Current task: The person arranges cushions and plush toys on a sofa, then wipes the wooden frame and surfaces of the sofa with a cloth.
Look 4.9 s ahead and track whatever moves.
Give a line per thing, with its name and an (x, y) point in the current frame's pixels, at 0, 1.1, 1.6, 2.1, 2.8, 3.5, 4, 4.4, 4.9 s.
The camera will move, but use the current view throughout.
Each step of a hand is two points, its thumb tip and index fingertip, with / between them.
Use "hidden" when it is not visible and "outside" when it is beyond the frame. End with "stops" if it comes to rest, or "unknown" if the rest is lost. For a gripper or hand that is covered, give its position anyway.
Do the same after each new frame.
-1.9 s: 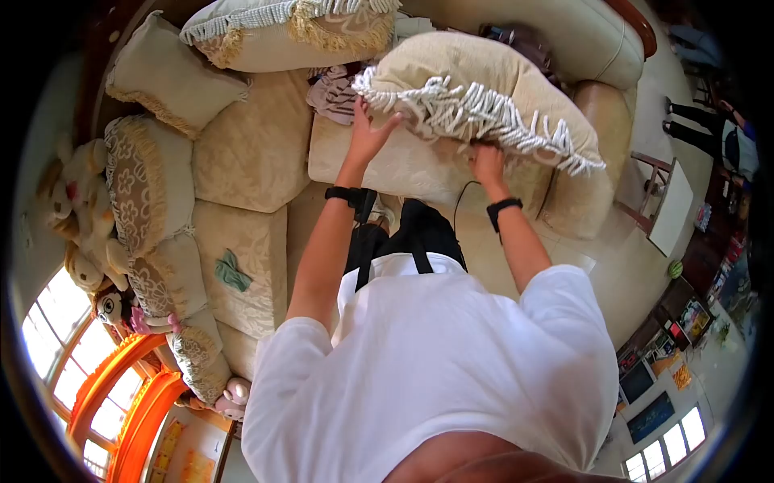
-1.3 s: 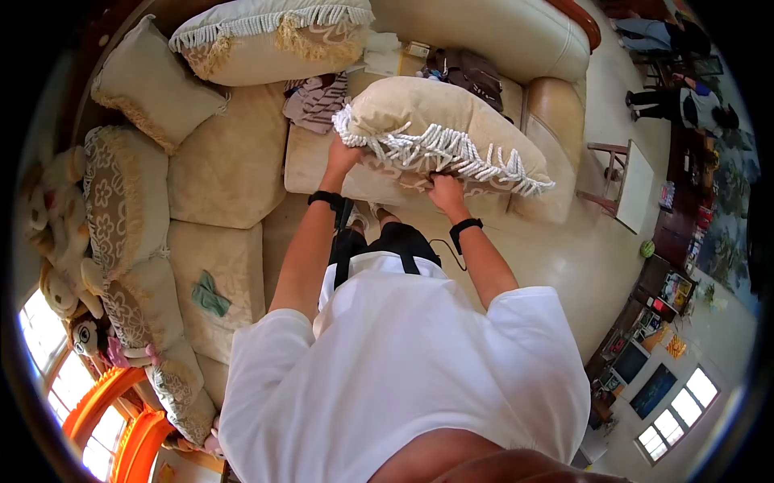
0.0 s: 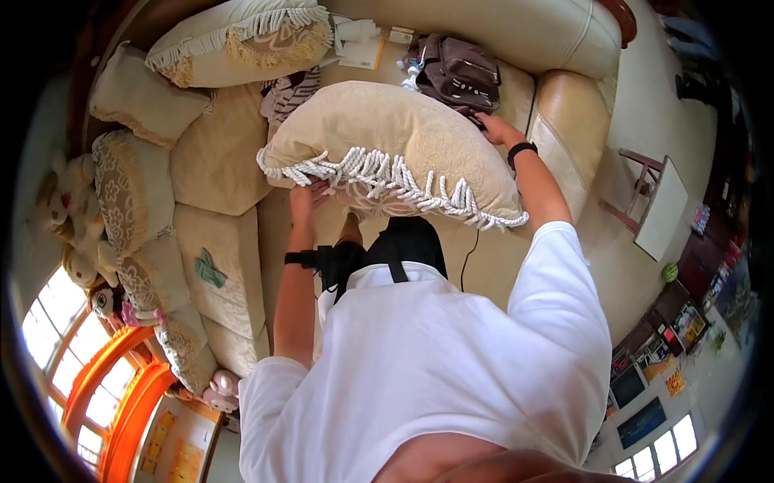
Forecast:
large beige fringed floral cushion: (389, 159) (432, 112) (445, 112) (431, 84) (419, 71) (423, 159) (393, 218) (400, 200) (447, 112)
brown leather backpack: (457, 72) (572, 133) (618, 207) (594, 161) (606, 163) stops
left hand: (302, 172)/(318, 178) (351, 60)/(353, 63) (375, 31)/(385, 31) (387, 52)/(376, 43) (334, 53)/(322, 63) (381, 177)/(375, 174) (290, 187)/(305, 188) (324, 163)/(335, 164) (367, 70)/(374, 88)
right hand: (480, 135)/(474, 115) (680, 164)/(674, 170) (712, 250)/(702, 250) (641, 145)/(651, 148) (489, 64)/(480, 76) (492, 227)/(489, 238) (496, 278)/(483, 263) (531, 220)/(521, 213) (547, 129)/(554, 119)

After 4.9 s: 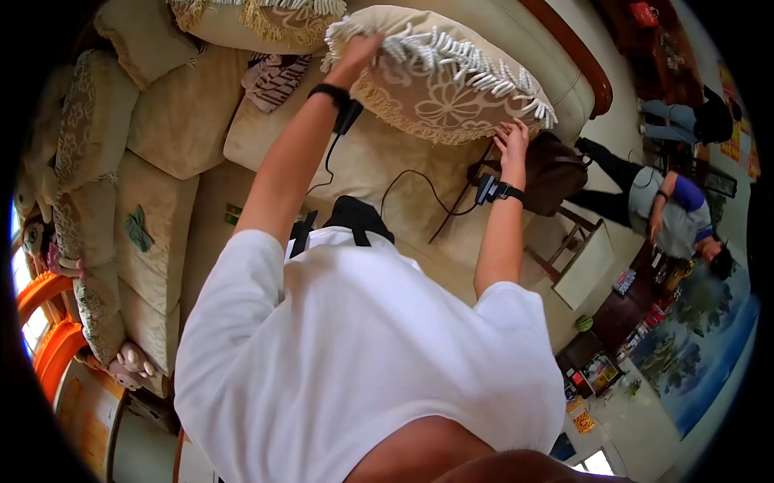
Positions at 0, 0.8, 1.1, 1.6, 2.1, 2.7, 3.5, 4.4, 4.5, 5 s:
large beige fringed floral cushion: (445, 78) (437, 82) (428, 86) (431, 93) (434, 91) (455, 73) (448, 36) stops
left hand: (384, 31)/(379, 49) (430, 34)/(429, 5) (431, 34)/(423, 2) (410, 43)/(400, 28) (384, 64)/(386, 67) (411, 56)/(416, 64) (175, 269)/(178, 257) (143, 291)/(147, 288) (137, 288)/(141, 284) (109, 320)/(108, 315)
right hand: (510, 122)/(516, 117) (490, 60)/(518, 58) (497, 52)/(526, 50) (503, 73)/(533, 75) (475, 107)/(462, 108) (465, 95)/(475, 97) (261, 230)/(264, 227) (150, 213)/(156, 213) (141, 217)/(147, 215) (105, 330)/(113, 330)

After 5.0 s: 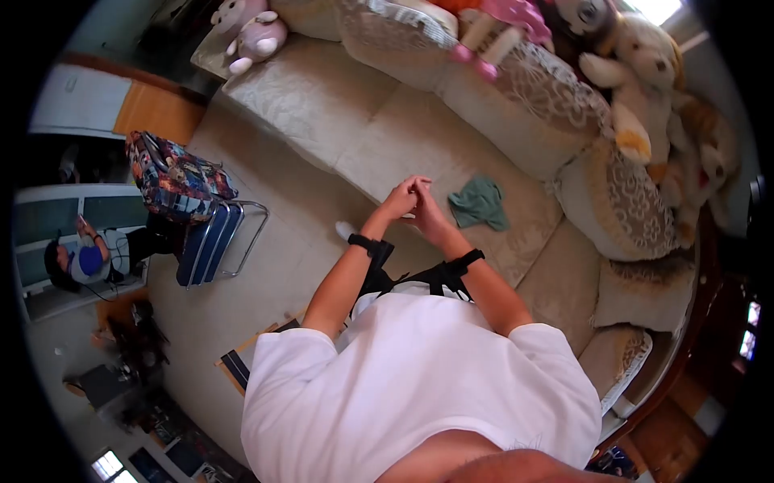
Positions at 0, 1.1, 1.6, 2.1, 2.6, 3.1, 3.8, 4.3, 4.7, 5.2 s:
pink plush sheep: (250, 33) (250, 33) (245, 41) (173, 88) (191, 80) (261, 15) outside outside outside outside
left hand: (420, 190)/(425, 183) (166, 165)/(156, 160) (165, 155)/(156, 163) (175, 125)/(193, 112) (213, 78)/(242, 83) (324, 25)/(357, 42) outside outside outside outside
right hand: (415, 185)/(399, 190) (260, 48)/(273, 33) (251, 54)/(254, 48) (197, 68)/(204, 58) (191, 126)/(200, 107) (219, 99)/(238, 77) outside (352, 67)/(352, 71) (384, 112)/(382, 117) (439, 79)/(440, 84)

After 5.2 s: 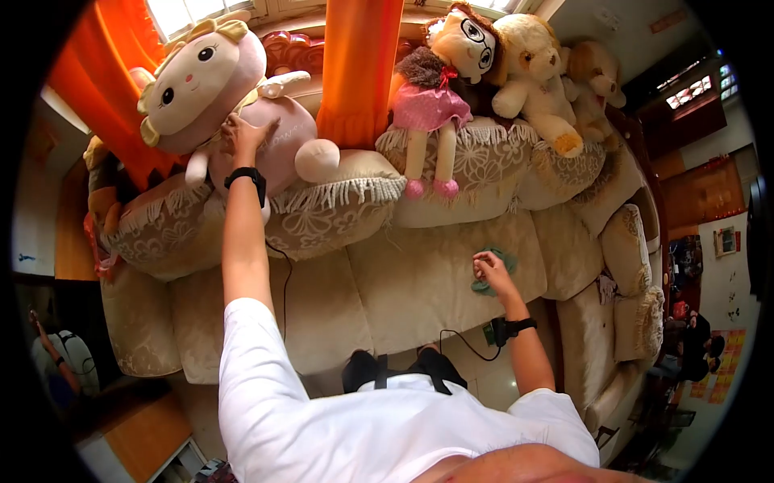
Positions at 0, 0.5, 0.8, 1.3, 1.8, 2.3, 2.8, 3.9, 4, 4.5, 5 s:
pink plush sheep: (242, 121) (278, 121) (276, 122) (275, 120) (276, 123) (267, 128) (224, 177) (453, 106) (430, 82) (393, 83) (392, 85)
doll with glasses and pink dress: (435, 91) (435, 91) (427, 97) (455, 89) (451, 97) (461, 101) stops
orange curtain: (358, 72) (358, 72) (358, 72) (358, 72) (358, 72) (350, 75) (328, 62) (287, 97) stops
left hand: (276, 117)/(230, 112) (313, 126)/(292, 105) (309, 123)/(286, 100) (309, 124)/(284, 101) (308, 124)/(285, 104) (279, 149)/(277, 141) (218, 202)/(220, 208) (471, 134)/(474, 121) (452, 96)/(455, 83) (362, 100)/(341, 87) (356, 78)/(358, 78)
right hand: (476, 259)/(475, 259) (468, 107)/(475, 111) (419, 86)/(436, 85) (459, 72)/(473, 69) (439, 85)/(463, 67) (343, 84)/(361, 63) (293, 19)/(283, 32) (479, 150)/(461, 151) (469, 141)/(453, 144) (433, 122)/(432, 132) (421, 129)/(410, 134)

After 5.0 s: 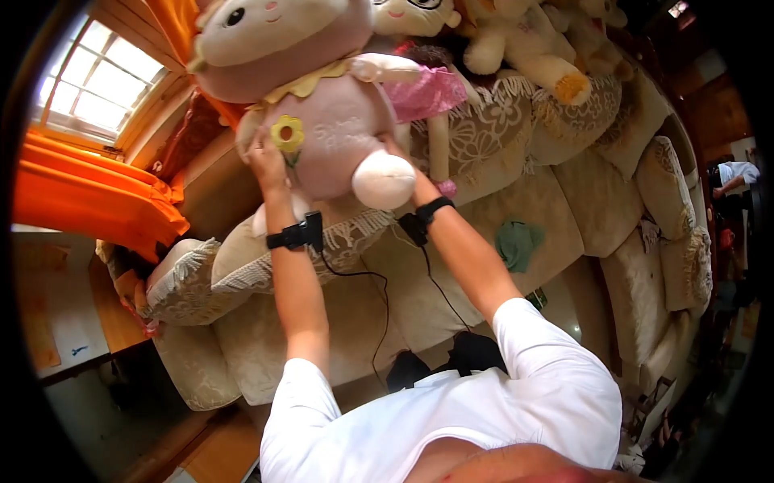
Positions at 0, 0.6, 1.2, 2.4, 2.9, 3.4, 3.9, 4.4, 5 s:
pink plush sheep: (317, 103) (294, 96) stops
green cloth: (518, 244) (518, 244) (515, 239) (370, 386) (391, 429) (340, 430) (256, 416) (180, 255) (201, 169)
left hand: (263, 125)/(271, 119) (349, 219)/(335, 205) (380, 237)/(362, 218) (286, 378)/(281, 356) unknown
right hand: (378, 134)/(368, 142) (483, 262)/(485, 260) (498, 243)/(512, 231) (444, 405)/(443, 389) (421, 446)/(406, 437) (355, 445)/(347, 439) (259, 432)/(250, 421) (174, 252)/(175, 230) (196, 171)/(201, 165)

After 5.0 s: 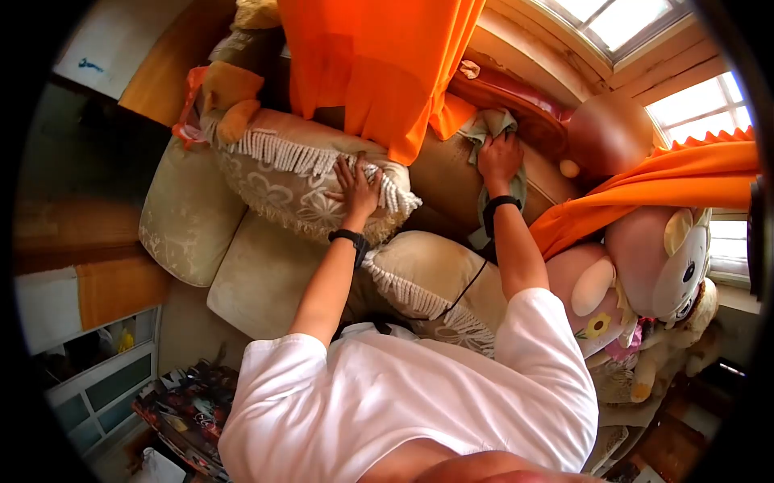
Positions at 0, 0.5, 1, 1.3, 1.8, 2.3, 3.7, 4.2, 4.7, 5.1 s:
green cloth: (496, 145) (496, 155) (486, 171) (511, 172) (511, 173) (490, 165) (532, 114) (535, 112) (537, 111) (527, 136)
left hand: (381, 176)/(361, 156) (375, 179)/(357, 161) (361, 221)/(348, 195) (361, 256)/(352, 227) (423, 260)/(415, 229) (415, 245)/(407, 210) (536, 133)/(544, 102) (547, 145)/(553, 112) (549, 131)/(556, 109) (529, 162)/(534, 147)
right hand: (491, 137)/(497, 139) (498, 149)/(511, 148) (490, 162)/(511, 147) (512, 154)/(530, 151) (512, 160)/(525, 161) (498, 140)/(499, 144) (489, 160)/(496, 144) (488, 161)/(495, 142) (490, 162)/(496, 143) (485, 168)/(491, 153)

